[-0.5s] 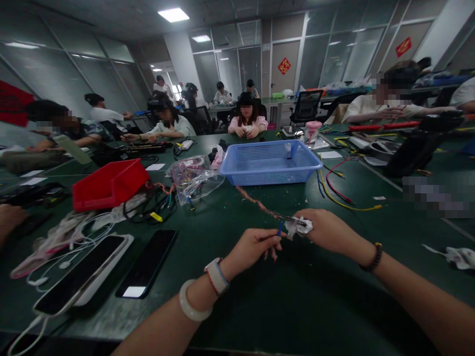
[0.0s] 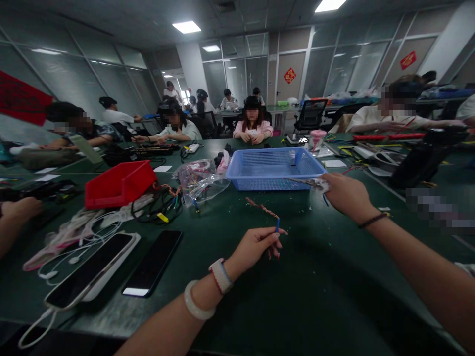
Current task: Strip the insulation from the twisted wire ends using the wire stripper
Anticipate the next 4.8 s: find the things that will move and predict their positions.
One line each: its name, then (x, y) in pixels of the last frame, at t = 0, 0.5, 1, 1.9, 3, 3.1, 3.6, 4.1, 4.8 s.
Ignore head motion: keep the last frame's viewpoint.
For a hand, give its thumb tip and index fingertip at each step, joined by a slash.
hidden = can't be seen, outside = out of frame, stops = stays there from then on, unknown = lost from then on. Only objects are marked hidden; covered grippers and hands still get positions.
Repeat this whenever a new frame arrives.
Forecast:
wire stripper wrapped in white cloth: (318, 184) (311, 152) (301, 195) (298, 219) (306, 238) (307, 241) (297, 250) (299, 247) (309, 215)
blue wire with twisted copper end: (277, 220) (280, 222) (275, 218) (260, 209) (276, 214) (276, 215) (272, 212) (267, 206) (281, 220)
left hand: (280, 236)/(286, 234) (281, 238)/(287, 237) (273, 230)/(278, 228) (260, 218)/(262, 224) (272, 229)/(275, 238) (271, 230)/(275, 239) (268, 228)/(272, 234) (264, 224)/(268, 228) (274, 232)/(275, 239)
right hand: (324, 185)/(318, 183) (321, 146)/(311, 145) (310, 197)/(300, 183) (310, 224)/(301, 213) (297, 242)/(312, 250) (299, 248)/(314, 255) (293, 257)/(300, 264) (300, 256)/(294, 261) (323, 220)/(308, 201)

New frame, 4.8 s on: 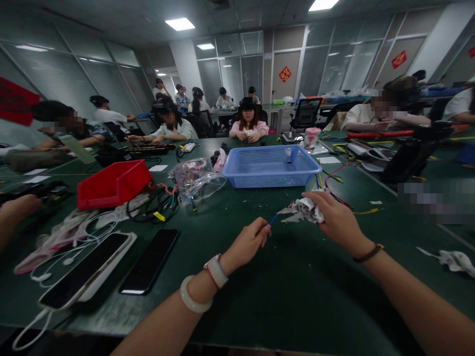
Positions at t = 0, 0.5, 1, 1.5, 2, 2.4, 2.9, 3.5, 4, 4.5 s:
wire stripper wrapped in white cloth: (304, 210) (299, 211) (297, 212) (300, 212) (300, 217) (301, 218) (301, 215) (301, 213) (292, 214) (289, 218)
blue wire with twisted copper end: (277, 215) (284, 223) (283, 223) (283, 225) (282, 228) (277, 230) (279, 233) (280, 238) (280, 231) (278, 228)
left hand: (270, 226)/(272, 234) (272, 230)/(275, 238) (272, 230)/(276, 238) (273, 236)/(274, 242) (272, 236)/(276, 240) (274, 236)/(278, 241) (275, 235)/(283, 238) (284, 243)/(286, 249) (285, 245)/(288, 246) (286, 247)/(284, 249)
right hand: (318, 214)/(304, 196) (315, 218)/(296, 197) (312, 215)/(295, 196) (310, 211)/(299, 201) (307, 212)/(297, 206) (308, 213)/(302, 210) (313, 209)/(301, 200) (316, 213)/(295, 199) (310, 218)/(291, 197) (303, 216)/(294, 209)

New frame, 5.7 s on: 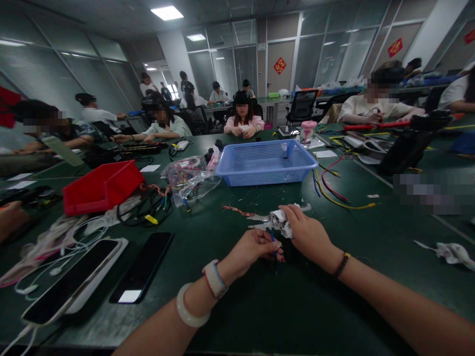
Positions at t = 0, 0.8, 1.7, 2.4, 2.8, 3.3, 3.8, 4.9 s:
wire stripper wrapped in white cloth: (280, 221) (289, 222) (299, 212) (322, 195) (320, 193) (302, 148) (295, 141) (296, 142)
blue wire with twisted copper end: (266, 226) (275, 227) (280, 236) (282, 221) (277, 217) (276, 218) (276, 217) (279, 221)
left hand: (284, 246)/(277, 245) (287, 252)/(279, 250) (284, 247)/(284, 248) (280, 244)/(282, 246) (277, 239)/(279, 240) stops
right hand: (296, 227)/(281, 208) (296, 217)/(290, 214) (308, 206)/(300, 200) (327, 193)/(321, 186) (330, 191)/(323, 184) (313, 148)/(307, 145) (294, 143)/(285, 142) (306, 140)/(296, 129)

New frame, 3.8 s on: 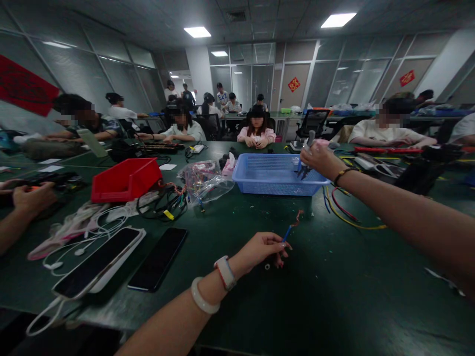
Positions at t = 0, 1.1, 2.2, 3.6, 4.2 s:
wire stripper wrapped in white cloth: (310, 157) (313, 159) (313, 223) (314, 232) (318, 240)
left hand: (289, 247)/(290, 249) (286, 246)/(290, 250) (281, 235)/(284, 238) (280, 237)/(282, 241) (281, 235)/(284, 237)
right hand: (310, 159)/(301, 157) (323, 158)/(314, 147) (323, 228)/(313, 215) (321, 234)/(310, 226) (312, 241)/(315, 247)

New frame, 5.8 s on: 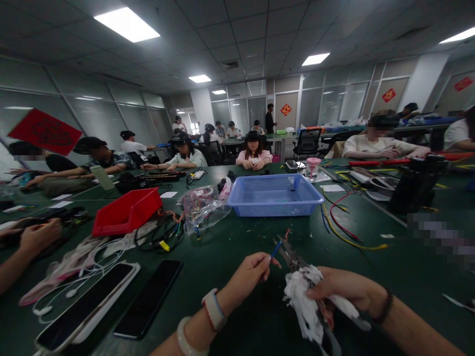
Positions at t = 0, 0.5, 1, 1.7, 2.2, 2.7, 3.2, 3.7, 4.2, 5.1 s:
wire stripper wrapped in white cloth: (305, 282) (306, 283) (306, 283) (315, 256) (337, 229) (320, 238) (313, 244) (306, 248) (303, 249) (300, 250)
blue wire with twisted copper end: (281, 243) (280, 244) (274, 237) (277, 241) (281, 244) (287, 253) (289, 256) (288, 257) (280, 269) (284, 261)
left hand: (273, 256)/(279, 267) (272, 255)/(278, 267) (268, 251)/(275, 260) (271, 254)/(277, 264) (274, 260)/(279, 266) (276, 267)/(281, 276) (276, 267)/(282, 279) (277, 265)/(282, 276) (278, 269)/(283, 277) (275, 267)/(279, 274)
right hand: (310, 299)/(299, 301) (309, 296)/(292, 296) (310, 299)/(295, 303) (317, 264)/(310, 272) (324, 233)/(320, 236) (317, 244)/(313, 228) (319, 250)/(308, 232) (321, 254)/(304, 233) (322, 256)/(301, 234) (320, 259)/(295, 233)

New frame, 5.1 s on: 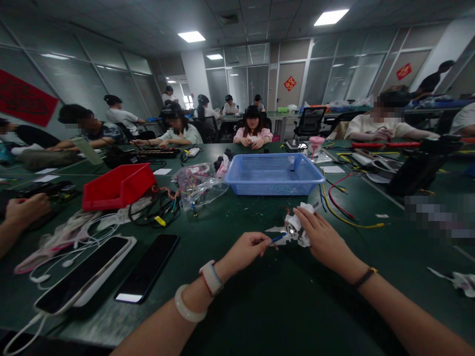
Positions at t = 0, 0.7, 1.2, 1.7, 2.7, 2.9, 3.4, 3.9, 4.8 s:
wire stripper wrapped in white cloth: (297, 227) (297, 233) (298, 234) (298, 236) (298, 234) (297, 230) (295, 231) (293, 230) (310, 227)
blue wire with twisted copper end: (281, 237) (281, 238) (281, 239) (273, 240) (278, 255) (281, 249) (281, 240) (278, 239) (287, 240)
left hand: (272, 242)/(275, 249) (271, 240)/(272, 250) (272, 242)/(274, 250) (273, 242)/(277, 251) (282, 257)/(286, 265) (283, 256)/(286, 264) (286, 256)/(287, 261) (287, 259)/(284, 261) (288, 264)/(283, 265)
right hand: (315, 236)/(293, 211) (311, 233)/(297, 222) (309, 228)/(298, 220) (308, 231)/(301, 226) (314, 229)/(297, 214) (316, 232)/(296, 216) (314, 236)/(295, 212) (307, 231)/(295, 217) (314, 226)/(309, 226)

